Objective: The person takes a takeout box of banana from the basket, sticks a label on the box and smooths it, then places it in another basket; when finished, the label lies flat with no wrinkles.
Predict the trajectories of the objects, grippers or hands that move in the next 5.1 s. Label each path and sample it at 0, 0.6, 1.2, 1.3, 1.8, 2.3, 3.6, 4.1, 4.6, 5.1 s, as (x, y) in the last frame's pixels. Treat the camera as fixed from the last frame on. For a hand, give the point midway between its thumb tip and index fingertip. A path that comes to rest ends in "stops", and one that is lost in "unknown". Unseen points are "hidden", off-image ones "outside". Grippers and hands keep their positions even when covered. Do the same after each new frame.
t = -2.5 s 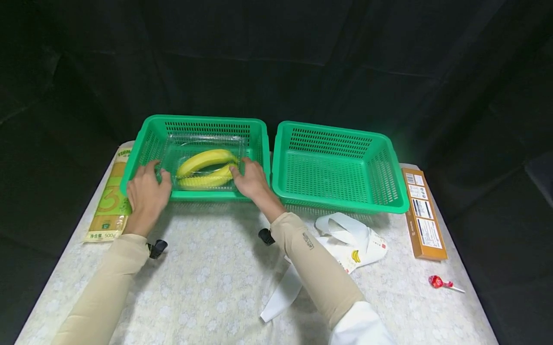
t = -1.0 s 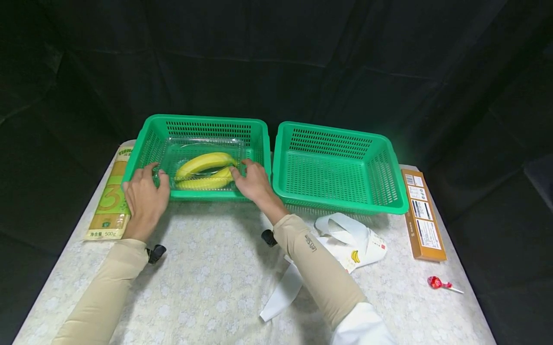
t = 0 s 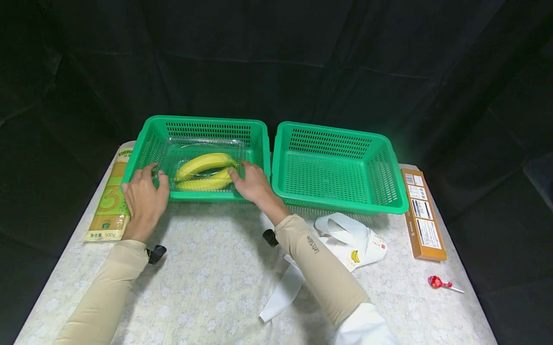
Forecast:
clear plastic box of bananas: (204, 167) (202, 164) (200, 162) (200, 162) (200, 164) (200, 165) (200, 163) (200, 160) stops

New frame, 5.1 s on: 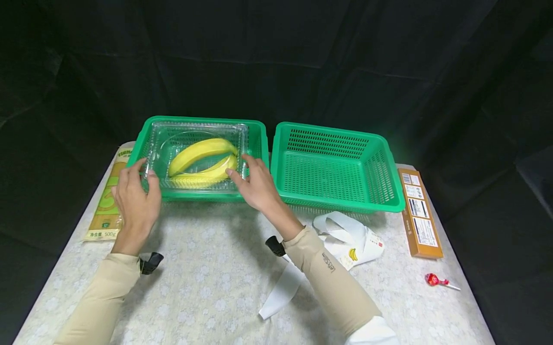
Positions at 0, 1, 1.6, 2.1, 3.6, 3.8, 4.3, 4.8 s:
clear plastic box of bananas: (197, 156) (195, 156) (194, 156) (194, 156) (196, 162) (197, 163) (201, 171) (202, 181)
left hand: (165, 164) (161, 165) (160, 164) (159, 164) (159, 169) (159, 173) (161, 183) (159, 190)
right hand: (247, 162) (247, 161) (247, 162) (247, 162) (251, 168) (253, 172) (257, 182) (259, 191)

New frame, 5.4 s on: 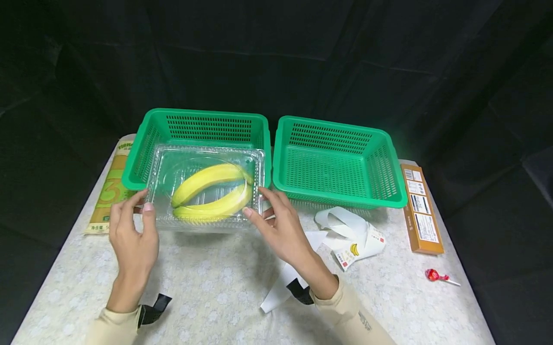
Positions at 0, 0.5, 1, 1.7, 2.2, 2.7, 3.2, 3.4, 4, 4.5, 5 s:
clear plastic box of bananas: (206, 188) (208, 197) (210, 206) (213, 214) (219, 223) (224, 232) (223, 235) stops
left hand: (164, 196) (165, 206) (165, 213) (170, 221) (176, 228) (185, 232) (186, 233) (186, 236) (188, 240) (188, 240) (189, 235)
right hand: (263, 196) (265, 205) (266, 215) (270, 224) (273, 234) (276, 243) (274, 246) (274, 247) (272, 248) (272, 247) (272, 241)

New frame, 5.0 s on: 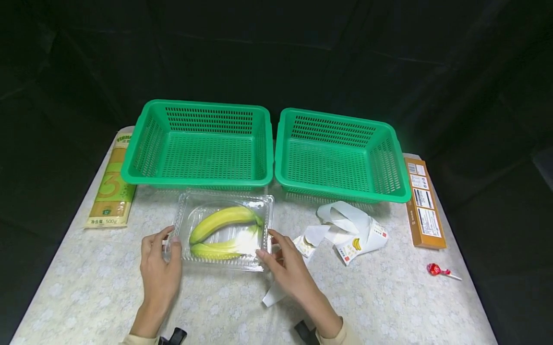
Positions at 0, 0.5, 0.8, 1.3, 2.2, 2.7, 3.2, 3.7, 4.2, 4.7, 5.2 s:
right hand: (274, 236) (275, 227) (276, 223) (275, 222) (308, 223) (310, 232) (310, 234) (309, 235) (309, 239) stops

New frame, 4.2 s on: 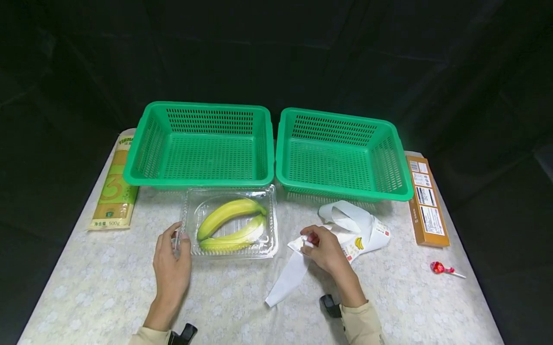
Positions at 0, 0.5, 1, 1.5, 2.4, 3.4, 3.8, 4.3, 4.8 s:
white banana label sticker: (303, 243) (302, 244) (304, 246) (304, 252) (276, 265) (252, 256) (246, 250) (238, 238) (233, 227)
left hand: (198, 225) (198, 226) (198, 226) (198, 226) (229, 241) (265, 260) (260, 254) (251, 246) (249, 237)
right hand: (311, 238) (313, 241) (313, 241) (311, 240) (281, 249) (263, 237) (260, 231) (249, 220) (244, 211)

